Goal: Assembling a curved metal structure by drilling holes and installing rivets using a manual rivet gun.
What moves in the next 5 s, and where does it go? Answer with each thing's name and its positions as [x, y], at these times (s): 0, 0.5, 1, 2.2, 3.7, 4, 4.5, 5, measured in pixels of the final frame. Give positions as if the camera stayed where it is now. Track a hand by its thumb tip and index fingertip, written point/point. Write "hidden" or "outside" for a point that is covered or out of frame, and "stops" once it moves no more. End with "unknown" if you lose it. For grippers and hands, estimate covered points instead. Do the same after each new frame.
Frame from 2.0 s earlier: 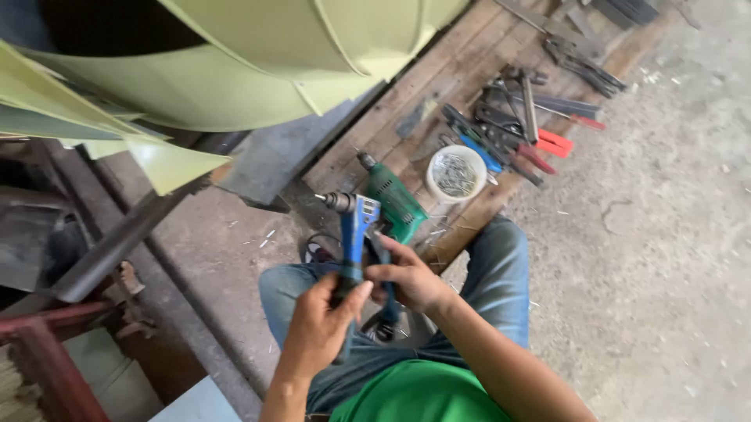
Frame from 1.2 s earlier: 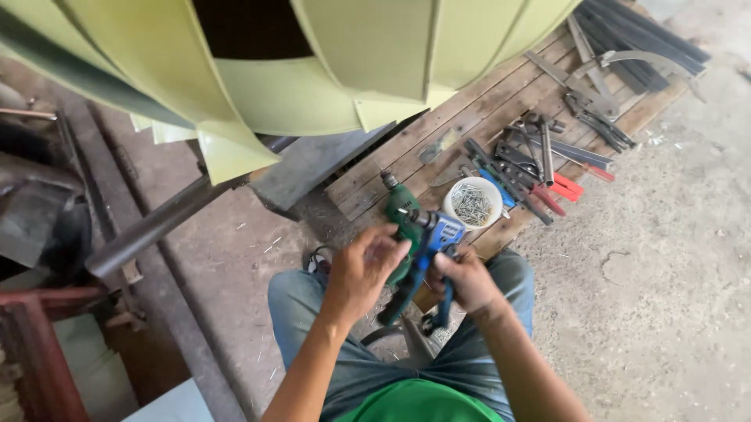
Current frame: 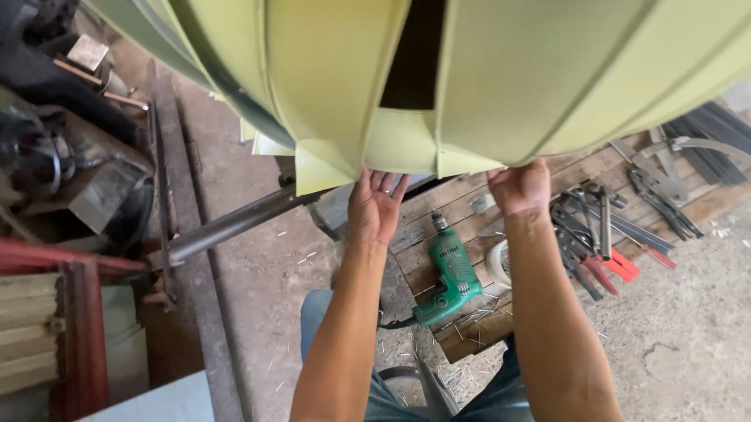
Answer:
pale green curved-blade metal structure: [411, 82] [404, 94] [464, 102] [407, 55] [384, 48] [398, 45] [399, 30] [400, 25]
left hand: [363, 164]/[379, 148] [406, 194]/[400, 178] [417, 214]/[427, 212] [448, 175]/[448, 171] [441, 156]/[441, 145] [431, 155]/[438, 156] [442, 152]/[443, 146] [451, 152]/[449, 145]
right hand: [529, 139]/[513, 127] [541, 135]/[528, 131] [462, 226]/[463, 192] [462, 175]/[494, 162] [460, 163]/[486, 147] [463, 157]/[491, 146] [463, 154]/[485, 141] [461, 152]/[481, 141]

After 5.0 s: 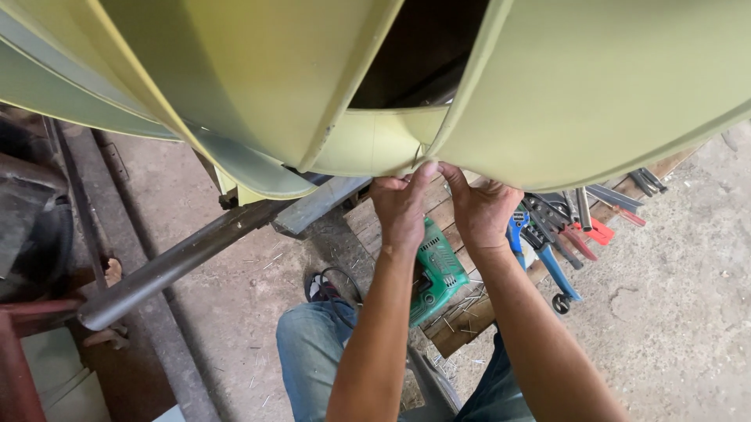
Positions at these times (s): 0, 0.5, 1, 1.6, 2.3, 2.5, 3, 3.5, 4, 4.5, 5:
green electric drill: [438, 265] [438, 265] [440, 265] [529, 327] [494, 310] [487, 311] [487, 321] [508, 343] outside [477, 321] [474, 295]
pale green curved-blade metal structure: [393, 87] [387, 85] [387, 75] [382, 82] [387, 77] [389, 79] [395, 76] [389, 76] [376, 61] [380, 89] [402, 86]
left hand: [427, 163]/[422, 153] [426, 158]/[424, 155] [428, 164]/[425, 155] [434, 161]/[430, 153] [433, 161]/[434, 163] [434, 163]/[435, 160] [435, 162]/[435, 163] [431, 163]/[434, 162] [434, 165]/[435, 161] [433, 172]/[432, 165] [431, 179]/[426, 168]
right hand: [438, 162]/[458, 150] [467, 208]/[498, 192] [428, 278]/[445, 274] [535, 353]/[547, 310] [465, 334]/[512, 289] [455, 331]/[507, 287] [441, 334]/[499, 295] [445, 333]/[502, 289] [455, 355]/[510, 305] [470, 294]/[447, 292] [449, 306]/[464, 307]

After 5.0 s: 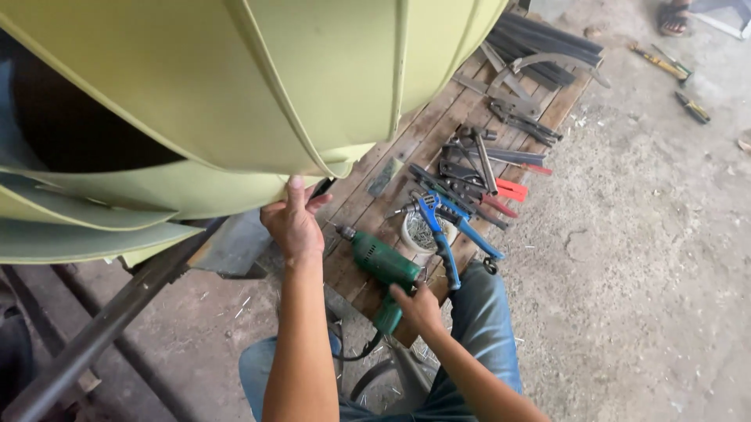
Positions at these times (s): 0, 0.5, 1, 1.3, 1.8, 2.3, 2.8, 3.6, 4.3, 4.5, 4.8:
blue hand rivet gun: [441, 227] [436, 224] [378, 220] [334, 202] [309, 209] [300, 200] [284, 202] [295, 213] stops
green electric drill: [387, 267] [346, 293] stops
pale green curved-blade metal structure: [235, 105] [210, 99] [204, 99] [211, 86] [226, 92] [228, 96] [180, 94] stops
left hand: [294, 177]/[297, 170] [293, 170]/[296, 165] [295, 169]/[296, 163] [296, 171]/[295, 165] [294, 170]/[300, 170] [298, 172]/[308, 183] [321, 184]/[319, 206] [298, 183]/[307, 183] stops
right hand: [394, 288]/[413, 284] [424, 227]/[447, 204] [363, 232]/[386, 202] [322, 210]/[348, 184] [310, 213]/[331, 192] [305, 208]/[330, 190] [318, 238]/[323, 193] [345, 240]/[340, 187] [345, 232]/[343, 193] [346, 227]/[344, 195] [346, 241]/[341, 175]

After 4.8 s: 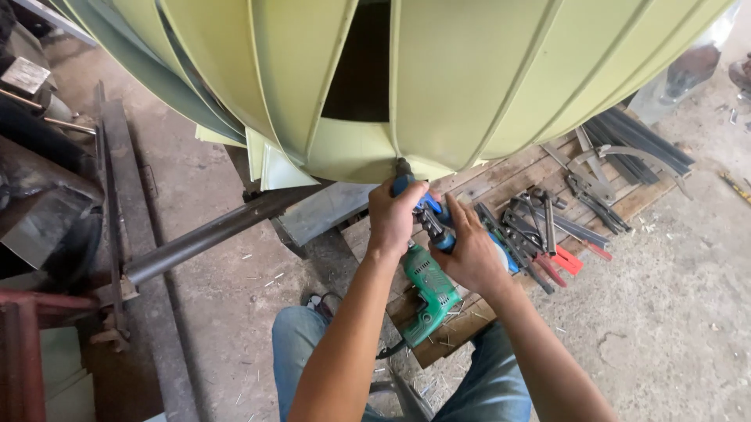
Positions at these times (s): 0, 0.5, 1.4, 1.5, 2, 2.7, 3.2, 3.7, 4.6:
blue hand rivet gun: [422, 206] [432, 259] [367, 312] [363, 310] [361, 326] [379, 334] [397, 335] [390, 339] [386, 337]
small silver rivet: hidden hidden hidden hidden hidden [484, 258] [483, 300] [436, 304] hidden
left hand: [422, 183]/[428, 187] [421, 270]/[429, 249] [367, 350]/[355, 362] [356, 354]/[341, 371] [345, 366]/[325, 381] [364, 370]/[340, 386] [386, 365]/[362, 378] [381, 372]/[359, 382] [376, 372]/[355, 384]
right hand: [434, 249]/[454, 191] [419, 284]/[429, 262] [374, 329]/[347, 328] [374, 329]/[357, 337] [489, 261]/[490, 253] [486, 254]/[488, 256] [490, 289]/[484, 276] [437, 295]/[430, 294] [412, 304]/[413, 295]

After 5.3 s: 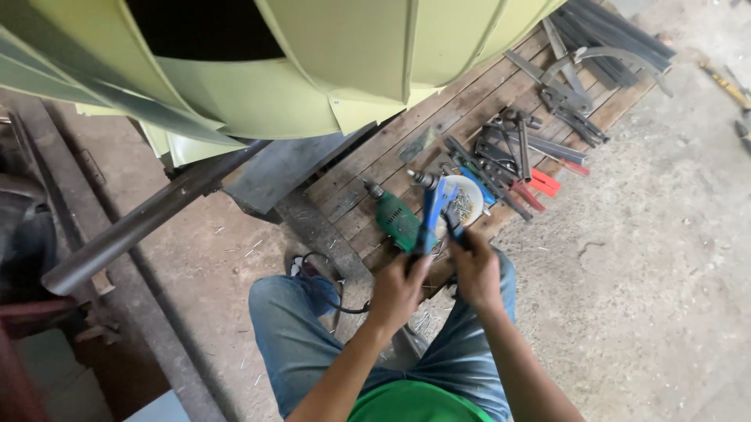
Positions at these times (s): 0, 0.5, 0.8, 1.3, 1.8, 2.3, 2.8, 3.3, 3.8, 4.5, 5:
blue hand rivet gun: [437, 220] [453, 202] [464, 191] stops
pale green curved-blade metal structure: [276, 66] [276, 66] [276, 66] outside [305, 9] [315, 13] [316, 20] [332, 17] [322, 23] [320, 29] [323, 30]
left hand: [428, 258]/[426, 278] [310, 206]/[315, 212] [221, 157]/[193, 151] [197, 191]/[196, 199] [317, 163]/[331, 156] [337, 143]/[343, 142] [339, 133]/[334, 120] [344, 129]/[344, 119] [337, 130]/[341, 120] [309, 136]/[335, 111] [344, 129]/[344, 118]
right hand: [450, 243]/[458, 230] [473, 213]/[481, 198] [366, 167]/[362, 153] [259, 117]/[267, 110] [350, 161]/[367, 132] [349, 144]/[357, 121] [353, 134]/[366, 116] [358, 127]/[383, 103] [358, 130]/[380, 105] [362, 125]/[389, 110] [360, 126]/[382, 104]

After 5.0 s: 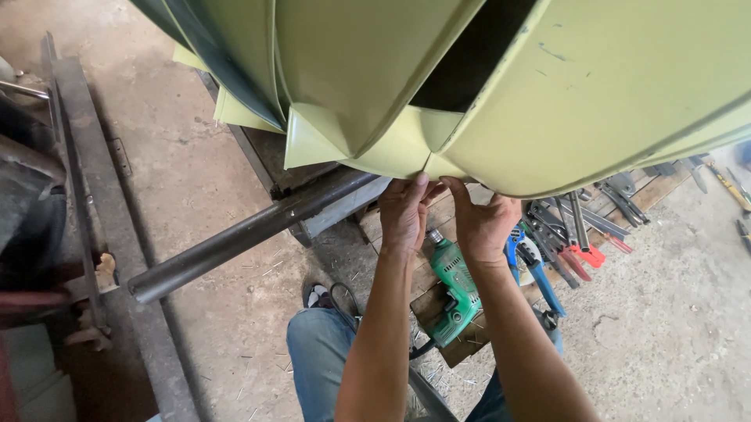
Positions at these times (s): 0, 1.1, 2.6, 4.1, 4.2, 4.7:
green electric drill: [458, 282] [458, 282] [462, 281] [495, 314] [489, 309] [462, 317]
pale green curved-blade metal structure: [452, 88] [441, 96] [433, 95] [432, 98] [430, 98] [432, 105]
right hand: [446, 179]/[476, 164] [461, 179]/[473, 177] [442, 317]/[473, 318] [469, 351]/[523, 307] [464, 344]/[518, 301] [424, 346]/[494, 304]

